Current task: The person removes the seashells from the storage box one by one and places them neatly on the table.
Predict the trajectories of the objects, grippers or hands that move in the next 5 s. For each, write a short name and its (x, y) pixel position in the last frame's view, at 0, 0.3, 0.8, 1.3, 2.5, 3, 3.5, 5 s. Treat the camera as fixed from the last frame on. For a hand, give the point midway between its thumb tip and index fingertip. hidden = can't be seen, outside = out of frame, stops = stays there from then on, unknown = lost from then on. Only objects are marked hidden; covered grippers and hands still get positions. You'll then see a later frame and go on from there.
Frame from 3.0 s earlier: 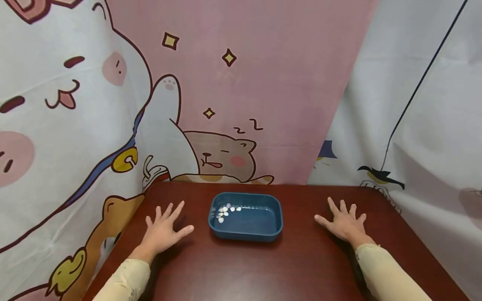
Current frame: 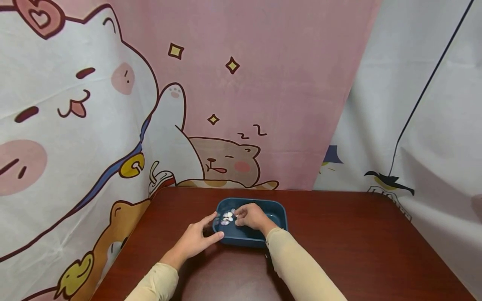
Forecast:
small white seashell: hidden hidden hidden hidden (289, 199) (297, 222) stops
right hand: (239, 220) (233, 221) (230, 224) (230, 226) (292, 202) (302, 224) (301, 223) (231, 229)

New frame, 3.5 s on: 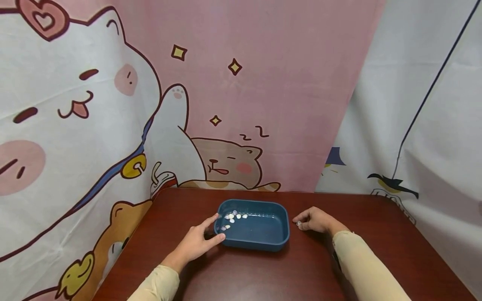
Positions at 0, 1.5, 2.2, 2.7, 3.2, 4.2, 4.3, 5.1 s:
right hand: (303, 225) (233, 231) (231, 231) (235, 225) (235, 231) (237, 231) (237, 231) (234, 225)

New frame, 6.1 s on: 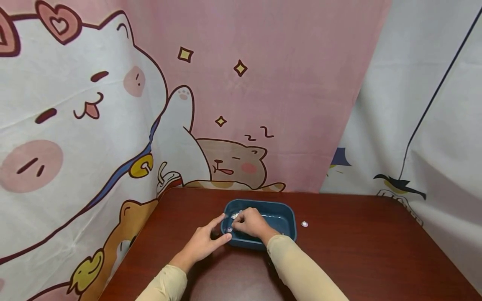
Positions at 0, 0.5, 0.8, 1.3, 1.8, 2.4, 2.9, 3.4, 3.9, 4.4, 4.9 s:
small cream seashell: hidden hidden hidden (240, 226) (271, 202) (315, 225) (311, 224) stops
right hand: (238, 227) (246, 229) (244, 231) (243, 226) (276, 199) (320, 220) (316, 219) (315, 220) (300, 187) (236, 225) (234, 225)

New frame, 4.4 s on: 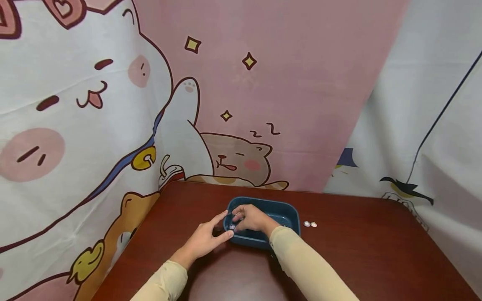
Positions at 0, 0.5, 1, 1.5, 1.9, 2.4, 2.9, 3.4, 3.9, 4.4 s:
small purple and white seashell: (232, 227) (232, 227) (232, 227) (243, 212) (315, 205) (323, 225) stops
right hand: (238, 223) (236, 222) (238, 222) (251, 207) (323, 202) (339, 224) (336, 224) (335, 225) (337, 223) (325, 198)

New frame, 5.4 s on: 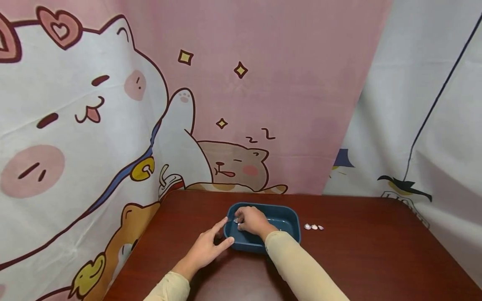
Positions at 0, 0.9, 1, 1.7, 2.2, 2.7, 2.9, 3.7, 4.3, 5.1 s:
right hand: (241, 224) (250, 226) (250, 226) (250, 226) (250, 228) (251, 227) (251, 226) (254, 228) stops

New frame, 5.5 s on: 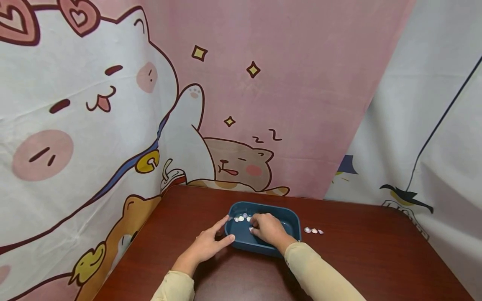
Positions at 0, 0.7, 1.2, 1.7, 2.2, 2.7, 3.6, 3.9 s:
small white seashell: (252, 228) (252, 231) (291, 211) (334, 236) (328, 232) stops
right hand: (255, 228) (254, 229) (297, 209) (339, 234) (333, 230) (316, 210) (258, 220) (258, 219)

